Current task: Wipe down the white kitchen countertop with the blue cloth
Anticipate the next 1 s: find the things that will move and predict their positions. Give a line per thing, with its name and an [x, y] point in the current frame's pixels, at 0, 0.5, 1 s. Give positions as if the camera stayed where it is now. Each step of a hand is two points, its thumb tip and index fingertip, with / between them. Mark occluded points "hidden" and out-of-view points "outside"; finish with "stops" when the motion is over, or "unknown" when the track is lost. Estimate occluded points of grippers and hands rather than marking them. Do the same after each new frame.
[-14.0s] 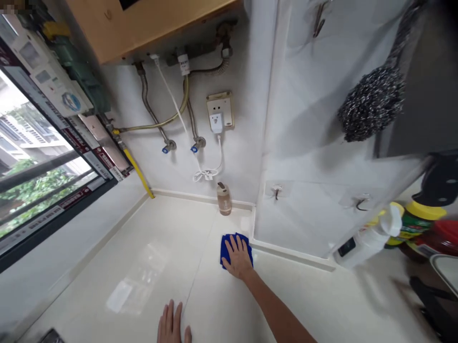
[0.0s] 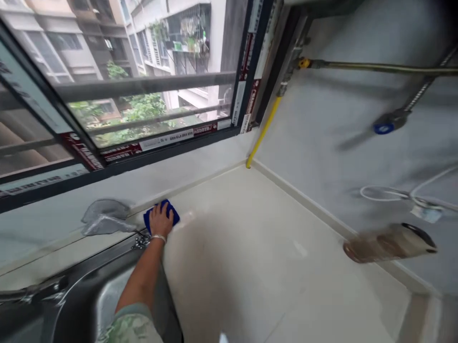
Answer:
blue cloth: [161, 217] [167, 216] [240, 260]
left hand: [172, 211]/[167, 204] [180, 212]/[173, 203] [253, 265]/[250, 245]

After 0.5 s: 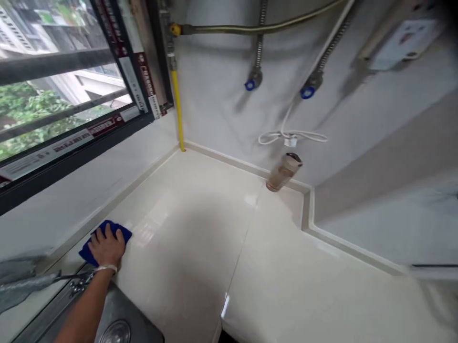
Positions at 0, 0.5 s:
blue cloth: [105, 243] [194, 242]
left hand: [119, 230]/[108, 225] [206, 239]/[200, 224]

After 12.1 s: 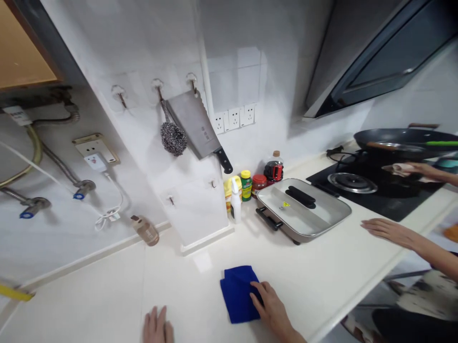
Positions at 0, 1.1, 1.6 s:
blue cloth: [241, 293] [238, 280] [229, 301]
left hand: [171, 318]/[173, 307] [229, 275]/[224, 277] unknown
right hand: [255, 294]/[251, 283] [246, 265]/[242, 260] [247, 319]/[237, 309]

